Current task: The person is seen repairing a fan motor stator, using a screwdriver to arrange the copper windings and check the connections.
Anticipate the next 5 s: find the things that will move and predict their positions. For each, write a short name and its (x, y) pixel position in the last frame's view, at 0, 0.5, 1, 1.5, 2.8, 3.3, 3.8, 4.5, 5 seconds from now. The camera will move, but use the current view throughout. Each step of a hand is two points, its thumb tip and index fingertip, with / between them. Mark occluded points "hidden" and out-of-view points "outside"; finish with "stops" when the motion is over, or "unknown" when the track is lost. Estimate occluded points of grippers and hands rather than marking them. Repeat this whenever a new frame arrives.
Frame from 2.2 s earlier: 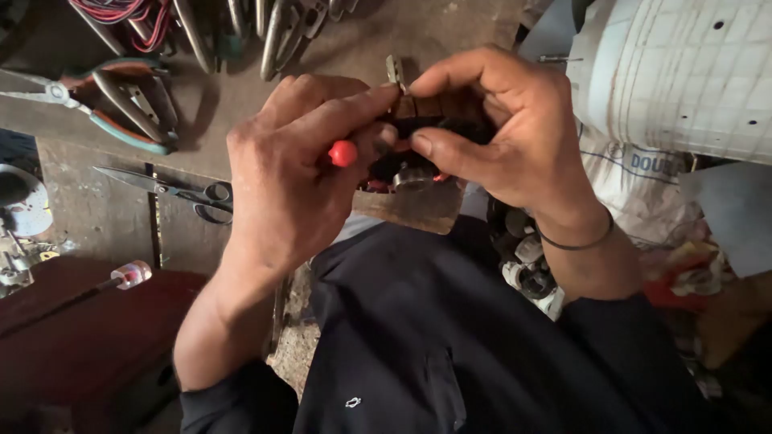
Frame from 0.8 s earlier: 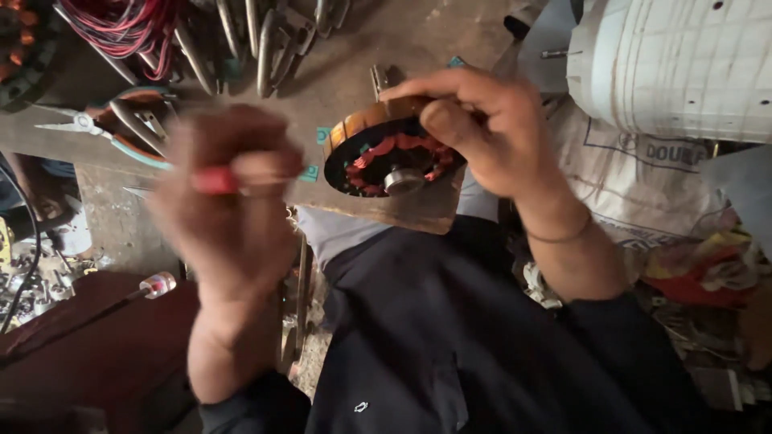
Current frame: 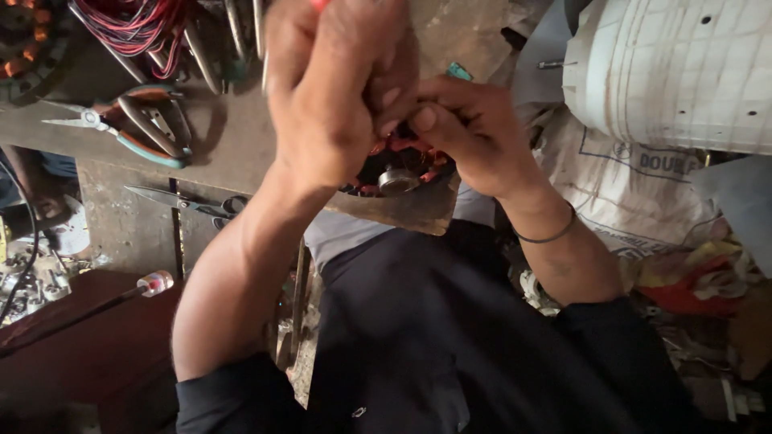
fan motor stator with copper windings: (398, 154) (398, 145) (438, 144) (398, 152) (402, 150) (402, 148) (400, 150) (428, 139) (383, 153)
red-handled screwdriver: (344, 42) (202, 145) (338, 105) (202, 182) (294, 206) (295, 207) (132, 272) (325, 118) (249, 135)
left hand: outside/(368, 79) (76, 123)/(233, 142) (334, 70)/(374, 90) (264, 137)/(264, 128) (288, 225)/(295, 170) (272, 241)/(298, 177) (235, 182)/(243, 155) (321, 132)/(325, 113) (300, 128)/(295, 108)
right hand: (423, 120)/(395, 109) (444, 110)/(418, 102) (416, 149)/(408, 91) (415, 148)/(415, 113) (425, 145)/(426, 112) (422, 144)/(423, 111) (423, 142)/(422, 101) (507, 99)/(469, 86) (431, 107)/(418, 100)

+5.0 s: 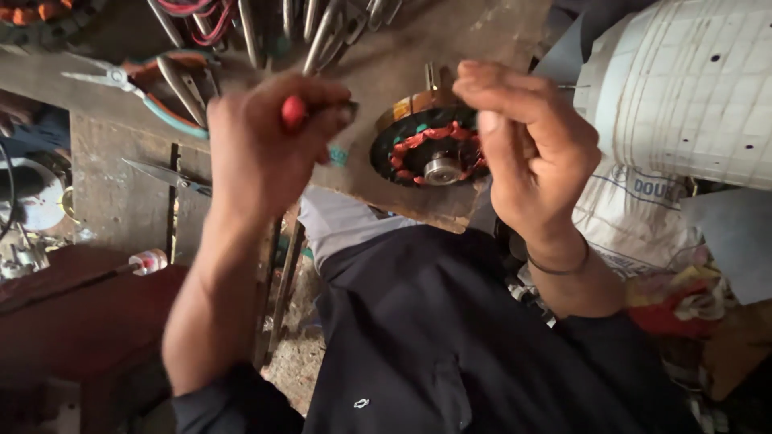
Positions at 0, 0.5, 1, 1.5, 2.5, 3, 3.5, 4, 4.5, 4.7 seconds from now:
fan motor stator with copper windings: (434, 141) (430, 133) (435, 135) (435, 134) (437, 138) (439, 135) (441, 134) (441, 135) (452, 124) (454, 121)
red-handled screwdriver: (293, 113) (374, 212) (388, 226) (383, 221) (394, 254) (378, 209) (388, 187) (385, 188) (405, 181) (414, 178)
left hand: (344, 113)/(341, 92) (445, 195)/(450, 175) (457, 211)/(453, 193) (440, 198)/(448, 171) (423, 212)/(446, 175) (412, 143)/(418, 123) (423, 138)/(429, 115) (424, 138)/(425, 118) (420, 157)/(448, 115) (429, 167)/(455, 117)
right hand: (488, 101)/(477, 93) (460, 184)/(469, 168) (470, 202)/(472, 182) (461, 184)/(467, 164) (456, 202)/(458, 178) (447, 148)/(473, 124) (452, 140)/(471, 129) (451, 146)/(468, 133) (449, 144)/(469, 126) (451, 144)/(467, 126)

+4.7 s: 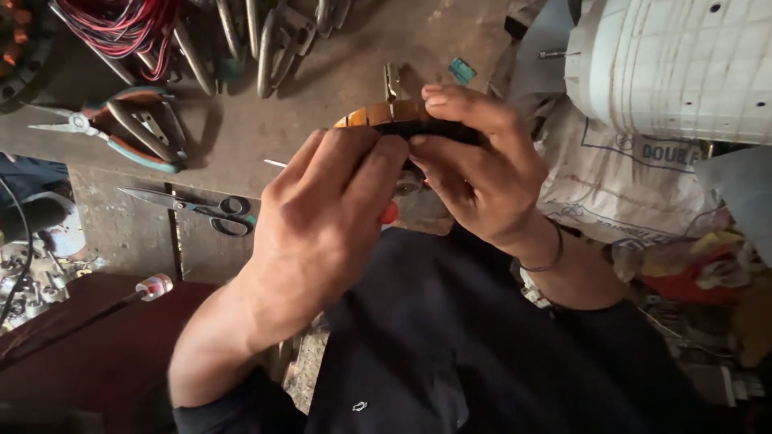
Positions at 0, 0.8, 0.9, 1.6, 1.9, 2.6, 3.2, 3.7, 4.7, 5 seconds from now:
fan motor stator with copper windings: (404, 134) (399, 153) (399, 153) (401, 146) (402, 146) (393, 150) (387, 156) (392, 160) (373, 154) (364, 160)
red-handled screwdriver: (365, 204) (325, 170) (327, 171) (324, 207) (313, 192) (376, 201) (379, 204) (399, 199) (357, 198) (358, 199)
left hand: (383, 187)/(397, 135) (364, 143)/(369, 106) (365, 138)/(367, 105) (376, 172)/(382, 140) (397, 188)/(395, 142) (336, 423)/(396, 305) (406, 378)/(414, 299) (438, 313)/(425, 295) (367, 312)/(364, 299) (354, 314)/(377, 294)
right hand: (408, 155)/(421, 134) (410, 148)/(407, 93) (409, 139)/(411, 99) (441, 106)/(410, 102) (438, 117)/(405, 102) (428, 117)/(402, 107) (428, 124)/(400, 110) (431, 128)/(402, 109) (407, 122)/(384, 108) (402, 125)/(374, 99)

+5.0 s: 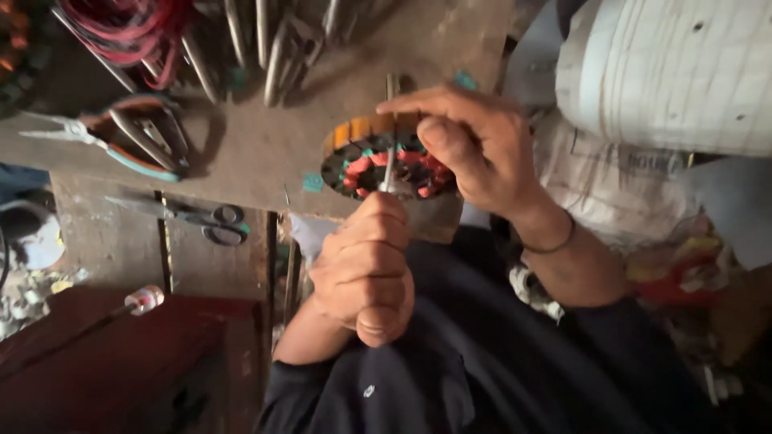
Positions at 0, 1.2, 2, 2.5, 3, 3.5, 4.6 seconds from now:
fan motor stator with copper windings: (388, 159) (391, 146) (405, 149) (396, 143) (389, 144) (395, 139) (381, 141)
red-handled screwdriver: (387, 193) (394, 181) (396, 197) (385, 180) (390, 171) (361, 203) (397, 170)
left hand: (384, 300)/(402, 285) (383, 303)/(397, 283) (366, 322)/(382, 305) (377, 295)/(385, 281) (379, 282)/(398, 269) (314, 385)/(369, 305) (439, 275)/(426, 266)
right hand: (429, 126)/(398, 104) (431, 108)/(407, 104) (479, 121)/(451, 93) (417, 109)/(400, 94) (407, 105)/(393, 88) (468, 120)/(429, 83) (409, 105)/(393, 88)

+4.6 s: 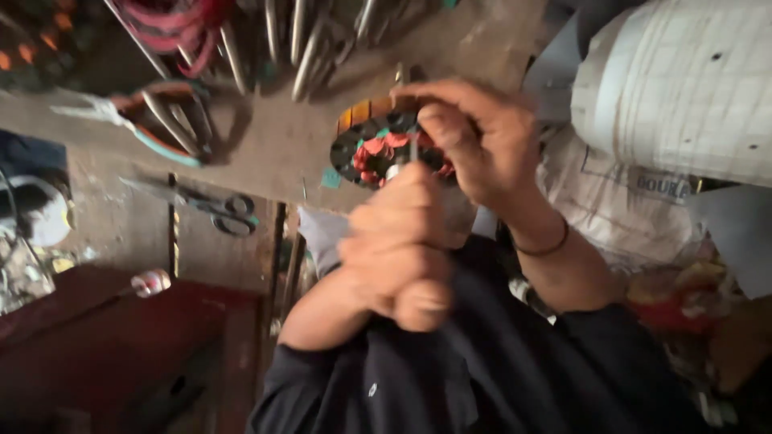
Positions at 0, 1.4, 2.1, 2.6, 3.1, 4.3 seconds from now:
red-handled screwdriver: (413, 171) (396, 164) (376, 194) (395, 167) (369, 205) (403, 163)
left hand: (449, 275)/(435, 267) (385, 253)/(398, 250) (354, 297)/(366, 290) (413, 249)/(403, 249) (365, 311)/(380, 297) (403, 254)/(404, 247)
right hand: (426, 110)/(411, 93) (419, 108)/(409, 95) (437, 99)/(425, 84) (427, 99)/(414, 91) (469, 129)/(449, 112) (428, 97)/(416, 88)

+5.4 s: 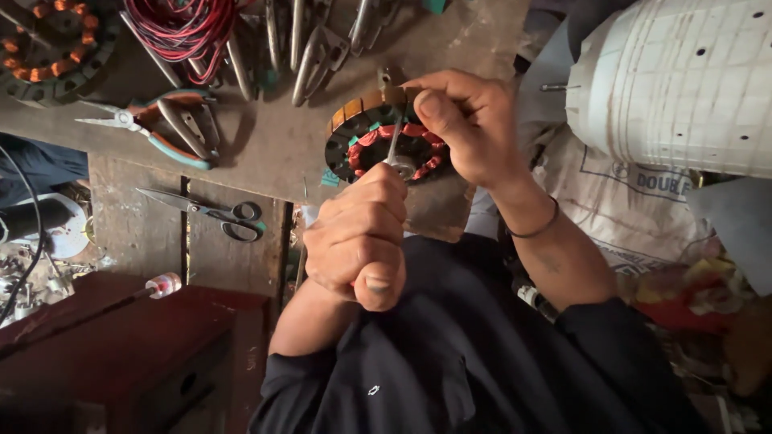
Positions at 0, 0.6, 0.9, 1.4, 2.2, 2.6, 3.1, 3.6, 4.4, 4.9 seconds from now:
red-handled screwdriver: (391, 165) (389, 159) (403, 163) (379, 168) (383, 168) (395, 168) (329, 192) (357, 184) (345, 186) (343, 184)
left hand: (388, 252)/(394, 250) (409, 248)/(413, 246) (449, 252)/(438, 248) (400, 258)/(391, 250) (423, 259)/(402, 250) (413, 264)/(419, 257) (299, 306)/(329, 290) (330, 301)/(360, 276) (335, 303)/(357, 283) (332, 300)/(352, 284)
right hand: (423, 100)/(408, 94) (405, 102)/(396, 93) (413, 99)/(403, 93) (424, 107)/(406, 86) (406, 97)/(397, 90) (406, 97)/(399, 93) (414, 95)/(397, 85) (407, 99)/(394, 92) (396, 115)/(396, 93) (401, 108)/(405, 91)

